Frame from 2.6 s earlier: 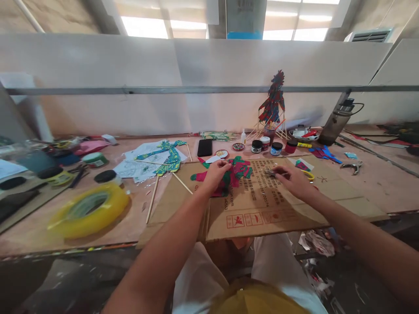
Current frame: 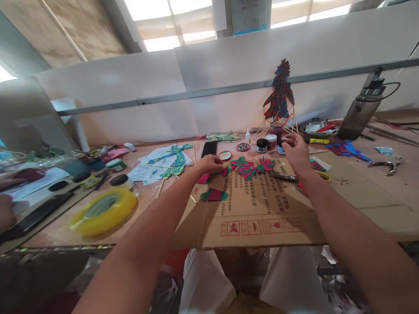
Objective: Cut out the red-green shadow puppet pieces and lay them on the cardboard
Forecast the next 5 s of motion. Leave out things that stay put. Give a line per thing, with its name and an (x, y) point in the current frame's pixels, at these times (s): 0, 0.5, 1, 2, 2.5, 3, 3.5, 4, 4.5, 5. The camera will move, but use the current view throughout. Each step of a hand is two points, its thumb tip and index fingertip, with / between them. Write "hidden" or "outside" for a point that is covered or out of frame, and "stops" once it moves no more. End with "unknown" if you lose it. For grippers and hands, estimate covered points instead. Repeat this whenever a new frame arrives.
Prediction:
scissors with red and yellow handles: (298, 179) (298, 179) (298, 179) (305, 191) (311, 198) (304, 199) stops
red-green puppet head piece: (265, 165) (265, 165) (265, 165) (265, 165) (265, 165) (270, 163) (275, 160) stops
red-green puppet torso piece: (246, 170) (246, 170) (246, 170) (246, 170) (246, 170) (246, 170) (246, 169) (263, 176) (264, 189) (264, 189)
red-green puppet arm piece: (221, 170) (226, 169) (230, 168) (218, 171) stops
left hand: (224, 170)/(223, 168) (233, 171)/(233, 171) (234, 167)/(233, 167) (205, 168)/(206, 169) (208, 169)/(209, 170) (205, 169)/(207, 170) (195, 163)/(197, 162) (194, 161)/(196, 161) (189, 161)/(191, 160) (192, 162)/(192, 161)
right hand: (283, 143)/(284, 137) (278, 145)/(276, 142) (282, 143)/(278, 142) (320, 204)/(308, 191) (316, 196)/(309, 191) (275, 177)/(272, 178) (251, 173)/(252, 162) (266, 176)/(261, 170) (246, 166)/(245, 157) (254, 163)/(249, 157)

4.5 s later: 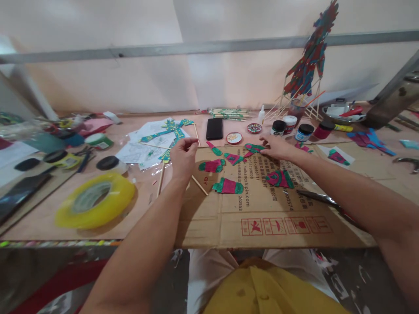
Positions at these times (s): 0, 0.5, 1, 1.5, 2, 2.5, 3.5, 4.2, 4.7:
red-green puppet head piece: (303, 152) (303, 152) (303, 152) (303, 152) (303, 152) (303, 152) (299, 155) (296, 157) (313, 158)
red-green puppet torso piece: (279, 179) (279, 179) (279, 179) (276, 178) (269, 186) (271, 187) (271, 187) (284, 157) (269, 194)
red-green puppet sleeve piece: (257, 148) (262, 142) (276, 152) (270, 159) stops
small red-green puppet hand piece: (247, 154) (255, 151) stops
right hand: (259, 152)/(257, 142) (268, 150)/(262, 142) (281, 150)/(276, 142) (275, 180)/(270, 175) (273, 214)/(262, 206) (304, 200)/(293, 196) (296, 172)/(287, 163) (287, 163)/(281, 155) (280, 171)/(276, 167)

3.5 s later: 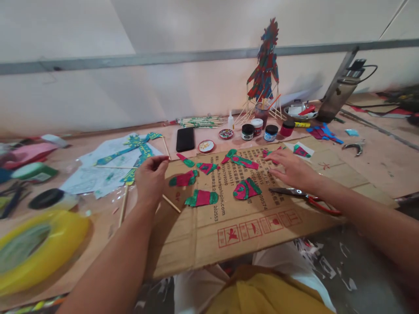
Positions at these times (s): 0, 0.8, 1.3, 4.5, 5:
red-green puppet head piece: (268, 154) (266, 156) (280, 155) stops
red-green puppet torso piece: (247, 189) (253, 159) (245, 198) stops
red-green puppet sleeve piece: (245, 162) (245, 162) (245, 162) (254, 161) (254, 161)
left hand: (169, 162)/(169, 161) (169, 161)/(168, 160) (168, 161)/(168, 160) (149, 161)/(134, 170) (152, 162)/(138, 171)
right hand: (268, 171)/(260, 164) (258, 164)/(252, 157) (255, 172)/(251, 169) unknown

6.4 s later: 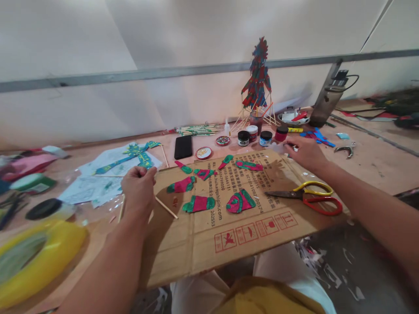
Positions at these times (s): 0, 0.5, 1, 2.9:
red-green puppet head piece: (285, 146) (273, 158) hidden (278, 154)
right hand: (285, 147)/(280, 148) (267, 161)/(262, 157) (259, 164)/(256, 165) (316, 202)/(301, 192)

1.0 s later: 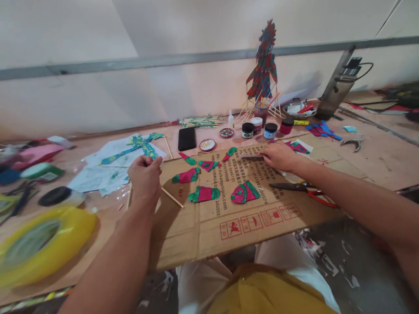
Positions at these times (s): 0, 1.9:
right hand: (263, 157)/(260, 158) (319, 195)/(304, 185)

